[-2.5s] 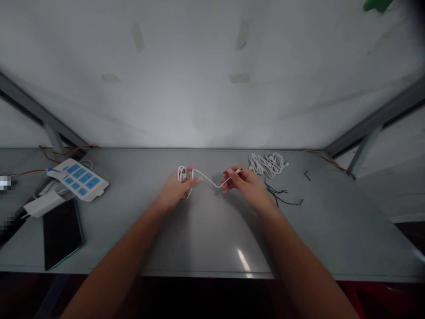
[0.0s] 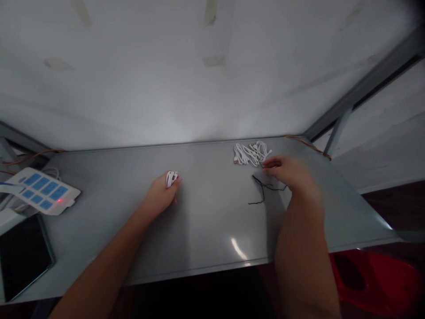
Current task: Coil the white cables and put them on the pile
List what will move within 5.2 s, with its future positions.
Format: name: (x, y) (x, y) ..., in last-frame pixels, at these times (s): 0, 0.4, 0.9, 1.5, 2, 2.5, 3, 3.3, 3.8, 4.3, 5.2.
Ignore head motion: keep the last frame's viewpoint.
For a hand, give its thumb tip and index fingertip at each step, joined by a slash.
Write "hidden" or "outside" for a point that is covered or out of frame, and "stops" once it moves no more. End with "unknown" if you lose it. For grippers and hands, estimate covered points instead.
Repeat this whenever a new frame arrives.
white cable: (172, 178) (172, 178) (171, 177) (170, 181) (192, 175) (193, 178) (187, 176) (186, 175) (188, 176) (190, 181) (186, 179)
black twist tie: (264, 184) (256, 180) (257, 176) (182, 182) (188, 183) (174, 180) (168, 178) (165, 179) (163, 178) (170, 180) (165, 186)
left hand: (181, 179)/(177, 187) (181, 178)/(178, 187) (183, 178)/(179, 185) (168, 167)/(180, 167) (190, 175)/(188, 162) (188, 170)/(184, 179) (182, 169)/(187, 176) (179, 169)/(184, 177) (181, 170)/(184, 176) (185, 176)/(187, 182) (194, 187)/(192, 178)

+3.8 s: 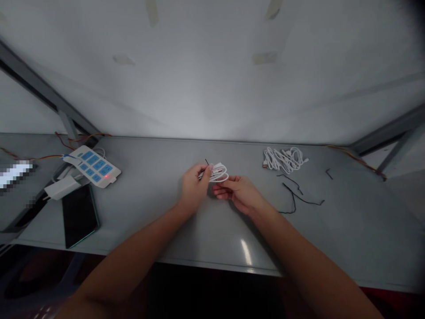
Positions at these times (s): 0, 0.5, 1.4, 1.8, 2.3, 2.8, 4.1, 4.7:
black twist tie: (210, 169) (210, 173) (221, 177) (224, 177) (224, 176) (220, 175) (215, 177) (215, 177)
left hand: (211, 166)/(213, 172) (212, 172)/(213, 178) (223, 184)/(220, 175) (223, 181)/(219, 181) (221, 179)/(221, 177) (218, 171)/(217, 179) (217, 168)/(212, 184) unknown
right hand: (216, 181)/(216, 183) (213, 191)/(211, 194) (227, 178)/(225, 181) (229, 177)/(227, 180) (227, 176)/(226, 177) (222, 176)/(222, 178) (218, 182)/(212, 183) (218, 183)/(211, 184)

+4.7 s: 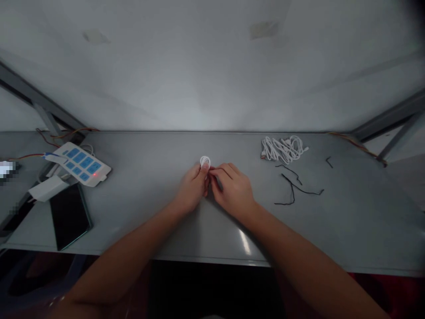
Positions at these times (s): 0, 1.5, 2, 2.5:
white cable: hidden (206, 174) (218, 170) (219, 166)
black twist tie: (209, 171) (209, 173) (220, 174) (220, 165)
right hand: (213, 177)/(207, 178) (215, 173)/(212, 178) (222, 175)/(225, 177) (219, 162)/(221, 168)

